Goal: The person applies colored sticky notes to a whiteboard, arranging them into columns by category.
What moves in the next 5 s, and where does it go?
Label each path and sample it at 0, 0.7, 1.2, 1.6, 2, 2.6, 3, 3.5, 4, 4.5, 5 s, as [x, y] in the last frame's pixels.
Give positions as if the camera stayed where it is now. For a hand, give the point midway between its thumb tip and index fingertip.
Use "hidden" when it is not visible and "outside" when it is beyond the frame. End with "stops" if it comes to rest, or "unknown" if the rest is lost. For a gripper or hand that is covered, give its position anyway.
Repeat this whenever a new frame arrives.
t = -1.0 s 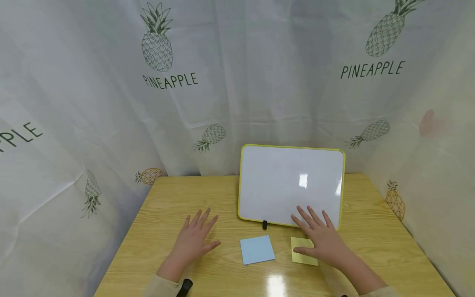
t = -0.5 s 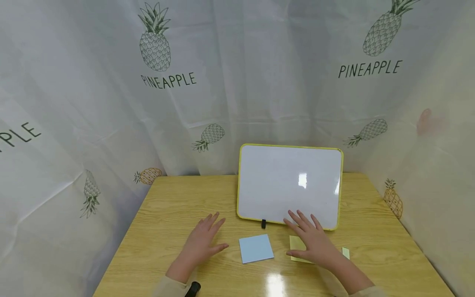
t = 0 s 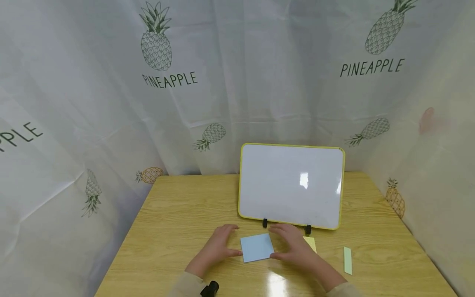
light blue sticky note: [257, 247] [257, 247] [256, 248] [256, 247] [257, 246] [257, 242] [256, 241] [256, 239] [257, 238] [258, 237] [259, 234]
left hand: [241, 244] [250, 255] stops
right hand: [271, 248] [263, 255] [263, 253] [264, 251] [263, 254] [265, 243] [265, 243] [265, 244] [263, 244] [265, 241] [266, 236]

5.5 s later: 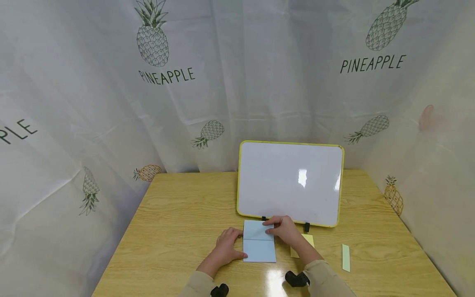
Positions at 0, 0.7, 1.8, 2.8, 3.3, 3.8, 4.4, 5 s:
light blue sticky note: [258, 230] [259, 228] [259, 225] [264, 215] [267, 207] [264, 199] [262, 186] [260, 169]
left hand: [247, 249] [247, 251] [248, 251] [249, 250] [248, 243] [251, 209] [253, 183] [251, 172]
right hand: [265, 232] [267, 229] [268, 226] [275, 220] [278, 213] [277, 200] [276, 186] [274, 174]

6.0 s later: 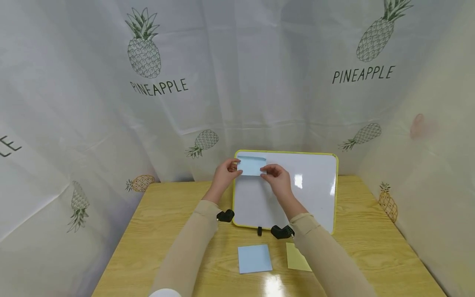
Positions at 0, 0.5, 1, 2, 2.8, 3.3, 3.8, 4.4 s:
left hand: [242, 166] [242, 164] [243, 165] [246, 168] [250, 168] [256, 170] [263, 172] [270, 174]
right hand: [263, 173] [262, 174] [260, 175] [263, 175] [275, 189] [280, 203] [282, 218] [288, 226]

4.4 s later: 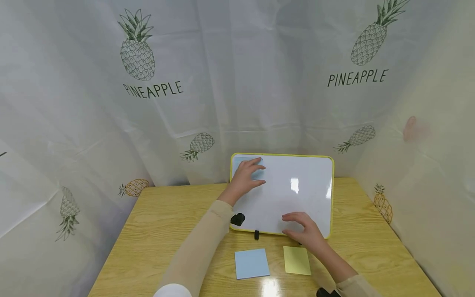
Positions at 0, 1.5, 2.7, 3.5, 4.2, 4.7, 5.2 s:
light blue sticky note: [252, 263] [252, 263] [252, 263] [251, 263] [250, 259] [249, 254] [251, 251]
left hand: [267, 177] [260, 214] [247, 277] [246, 274] [242, 266] stops
right hand: [285, 229] [274, 232] [259, 270] [258, 273] [259, 263] [259, 258] [258, 258]

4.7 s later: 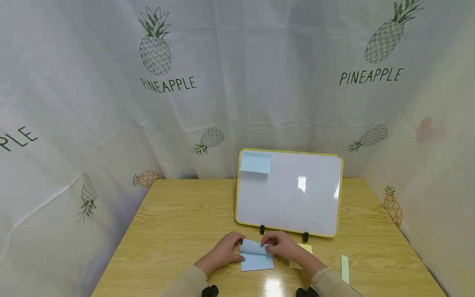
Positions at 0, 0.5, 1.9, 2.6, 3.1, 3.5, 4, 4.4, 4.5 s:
light blue sticky note: [255, 247] [257, 245] [259, 239] [260, 236] [264, 232] [267, 228] [272, 220] [267, 215] [266, 214]
left hand: [246, 255] [245, 256] [247, 261] [249, 259] [249, 259] [250, 259] [250, 254] [254, 217] [254, 213]
right hand: [264, 252] [263, 251] [265, 243] [268, 239] [272, 236] [275, 234] [283, 227] [280, 221] [280, 219]

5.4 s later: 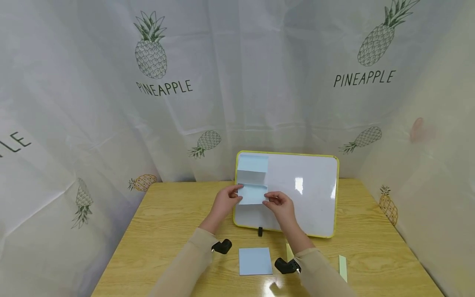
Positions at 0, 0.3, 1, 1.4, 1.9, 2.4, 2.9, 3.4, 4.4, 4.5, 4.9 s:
light blue sticky note: [252, 195] [253, 190] [251, 188] [251, 188] [252, 187] [253, 187] [254, 187] [256, 187] [251, 185] stops
left hand: [244, 194] [244, 188] [242, 185] [243, 185] [243, 184] [243, 183] [250, 184] [260, 185] [270, 201] [267, 207] [261, 229]
right hand: [267, 202] [266, 198] [264, 196] [264, 195] [263, 196] [271, 202] [276, 217] [281, 231] [284, 242] [282, 243] [276, 248]

